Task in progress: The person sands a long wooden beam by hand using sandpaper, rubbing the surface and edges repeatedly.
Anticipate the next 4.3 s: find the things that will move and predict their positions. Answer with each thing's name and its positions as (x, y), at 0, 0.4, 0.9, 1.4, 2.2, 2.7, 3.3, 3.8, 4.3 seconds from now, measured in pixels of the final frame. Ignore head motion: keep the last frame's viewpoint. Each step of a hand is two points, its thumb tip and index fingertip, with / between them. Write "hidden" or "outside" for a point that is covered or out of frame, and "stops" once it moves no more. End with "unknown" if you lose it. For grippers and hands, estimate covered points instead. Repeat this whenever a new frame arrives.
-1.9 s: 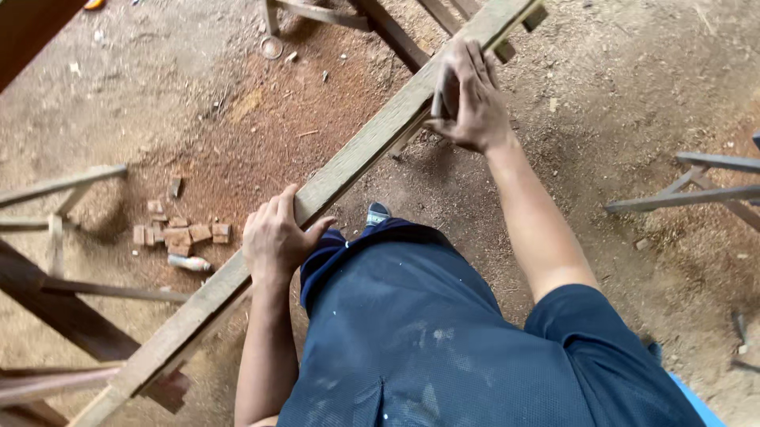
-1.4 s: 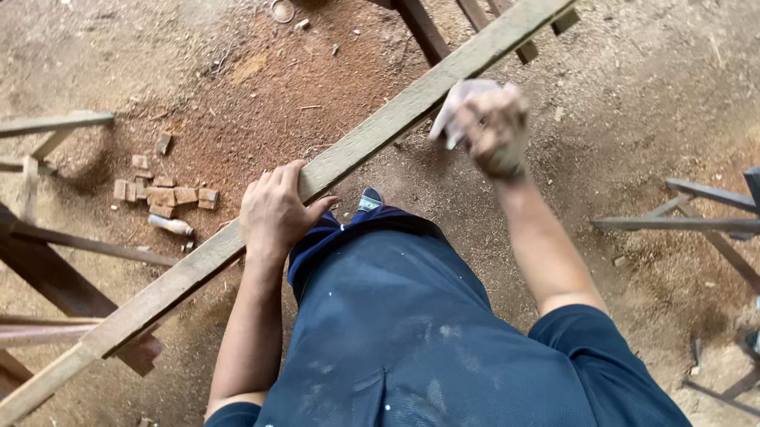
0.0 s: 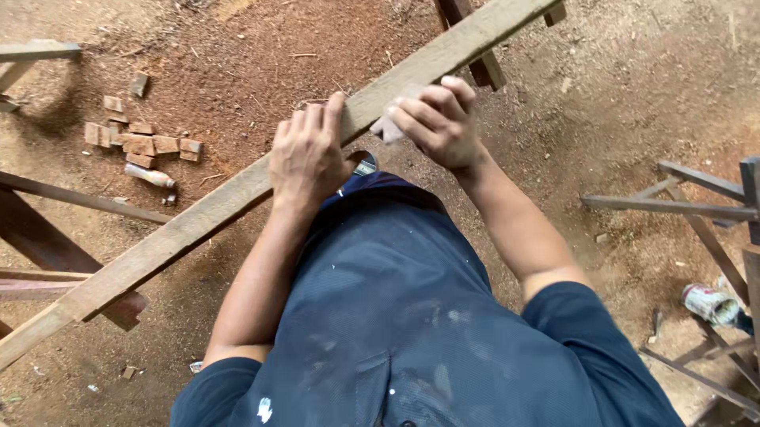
long wooden beam: (354, 115) (360, 115) (360, 119) (361, 117) (364, 116) (364, 115) (364, 116) (368, 116) (372, 110)
folded sandpaper: (401, 114) (473, 75) (456, 87) (435, 102) (516, 44) (482, 73) (504, 53) (501, 63) hidden
left hand: (356, 152)/(336, 94) (352, 144)/(339, 99) (338, 136)/(338, 100) (351, 143)/(338, 101) (339, 140)/(342, 101) (350, 143)/(341, 101) (358, 142)/(341, 102) (347, 135)/(347, 100) (371, 148)/(349, 95)
right hand: (387, 125)/(403, 103) (473, 65)/(489, 50) (455, 79)/(462, 59) (437, 90)/(444, 73) (499, 39)/(506, 39) (459, 75)/(470, 64) (489, 54)/(497, 46) (482, 77)/(495, 62) unknown

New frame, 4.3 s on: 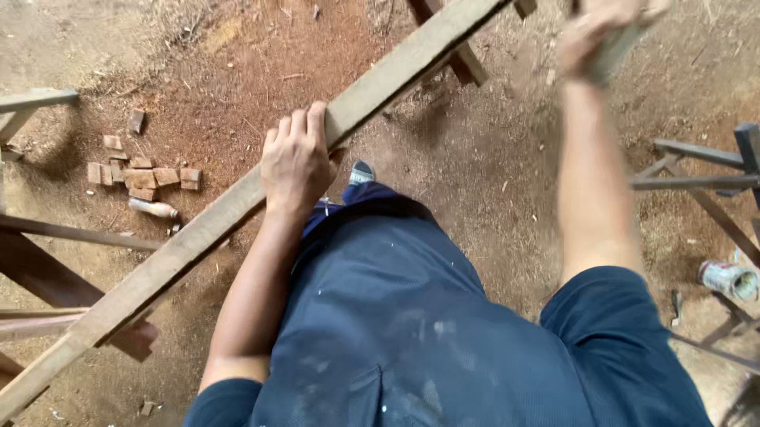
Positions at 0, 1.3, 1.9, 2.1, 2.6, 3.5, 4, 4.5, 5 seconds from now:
long wooden beam: (342, 114) (310, 122) (284, 143) (285, 143) (283, 139) (284, 141) (284, 139) (287, 138) (279, 132)
folded sandpaper: hidden (432, 95) (392, 73) (375, 93) (407, 74) (348, 114) (361, 105) (340, 158) (330, 145)
left hand: (347, 151)/(317, 101) (335, 188)/(329, 138) (295, 182)/(256, 134) (296, 175)/(258, 139) (279, 168)/(253, 135) (271, 165)/(255, 137) (256, 166)/(255, 137) (276, 159)/(257, 137) (291, 148)/(259, 126)

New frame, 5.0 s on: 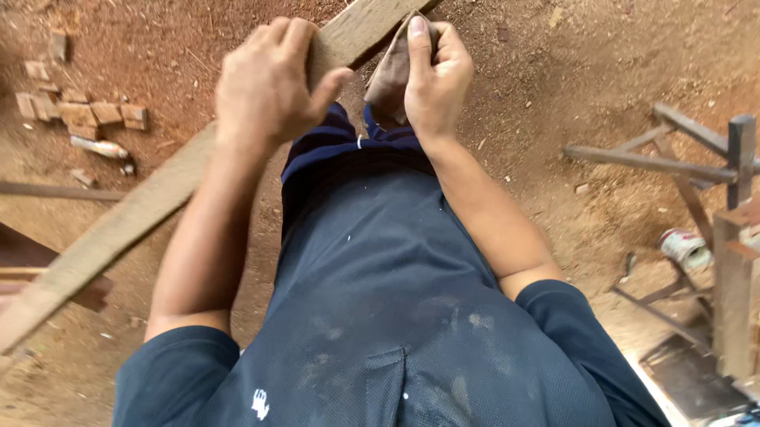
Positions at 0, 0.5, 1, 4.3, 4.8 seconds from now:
left hand: (348, 71)/(305, 38) (352, 75)/(306, 42) (337, 70)/(299, 37) (326, 80)/outside (320, 84)/outside
right hand: (420, 25)/(411, 48) (426, 21)/(424, 59) (430, 15)/(420, 48) unknown

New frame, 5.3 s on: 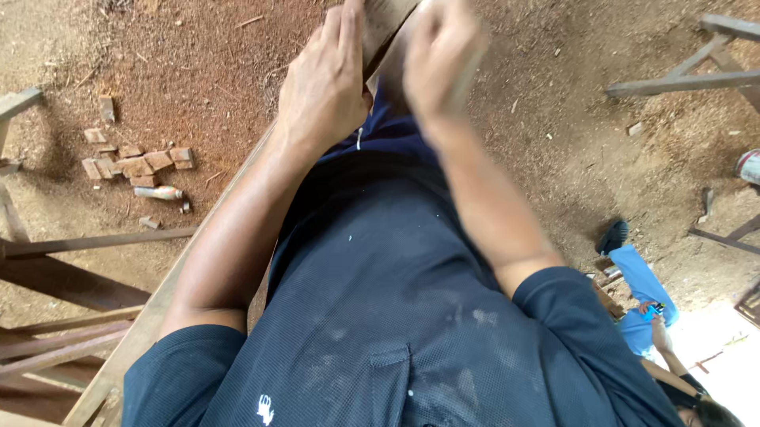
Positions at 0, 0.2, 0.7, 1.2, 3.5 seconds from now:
folded sandpaper: (398, 57) (406, 55) (413, 48) (420, 42) (423, 42)
left hand: (358, 87)/outside (352, 92)/outside (347, 94)/outside (367, 114)/outside (382, 107)/outside
right hand: (424, 10)/(421, 42) outside/(435, 27) unknown

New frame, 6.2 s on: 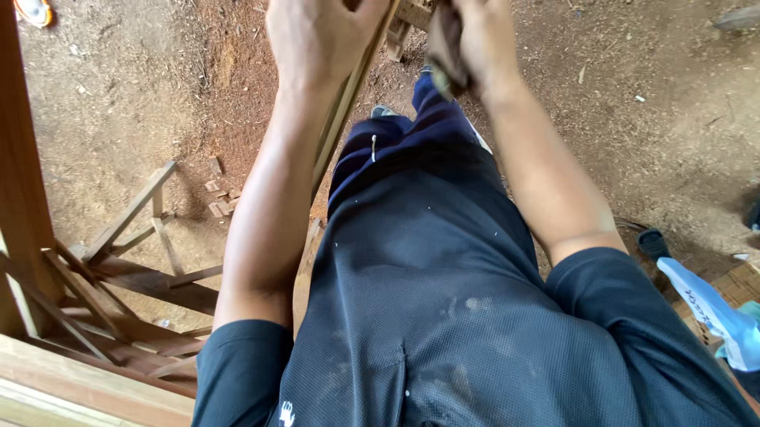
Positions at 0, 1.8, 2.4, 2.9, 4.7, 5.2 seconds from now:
folded sandpaper: (445, 45) (428, 39) (415, 39) (412, 34) hidden outside

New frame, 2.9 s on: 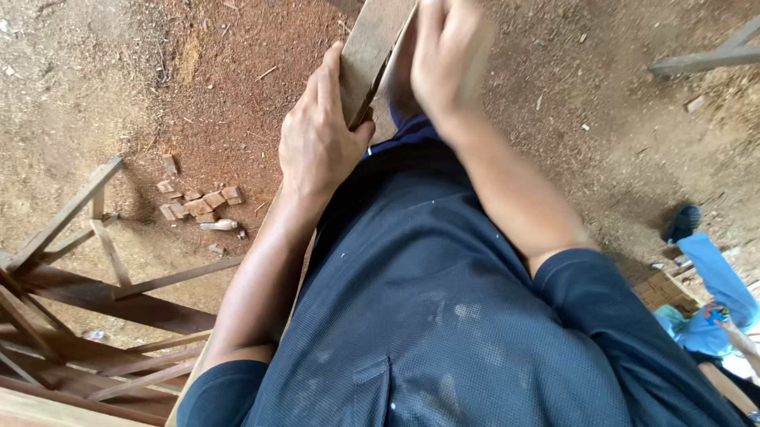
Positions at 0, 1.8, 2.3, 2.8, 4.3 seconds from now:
folded sandpaper: (403, 69) hidden (429, 24) (422, 27) (434, 7)

